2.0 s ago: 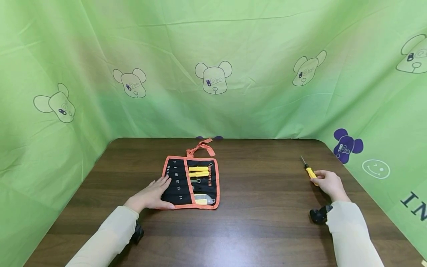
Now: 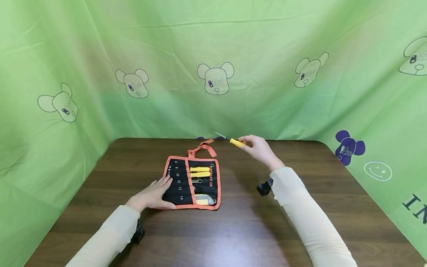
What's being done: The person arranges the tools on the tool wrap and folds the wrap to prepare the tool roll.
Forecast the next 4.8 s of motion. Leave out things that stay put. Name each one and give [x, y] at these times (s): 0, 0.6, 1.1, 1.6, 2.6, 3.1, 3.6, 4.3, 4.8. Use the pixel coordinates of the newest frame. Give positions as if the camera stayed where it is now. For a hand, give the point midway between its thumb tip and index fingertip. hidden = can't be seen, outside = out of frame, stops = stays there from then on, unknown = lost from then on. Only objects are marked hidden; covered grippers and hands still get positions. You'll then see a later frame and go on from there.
yellow-handled screwdriver: [235, 142] [220, 151] [210, 159] [206, 163] [198, 164] stops
right hand: [251, 144] [235, 151] [227, 158] [222, 162] [216, 163] [212, 163] [213, 165] [221, 200] [225, 202]

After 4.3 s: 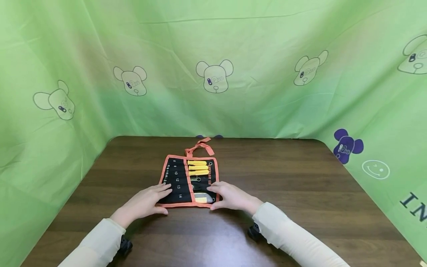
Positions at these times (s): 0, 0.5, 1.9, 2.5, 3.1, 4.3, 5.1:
black tool wrap with orange trim: [190, 181] [190, 181] [189, 175] [189, 173] [189, 173] [190, 165] hidden
left hand: [181, 201] [176, 200] [174, 169] [181, 173] [180, 180] [179, 156] unknown
right hand: [220, 198] [224, 201] [222, 169] [218, 175] [220, 177] [225, 157] unknown

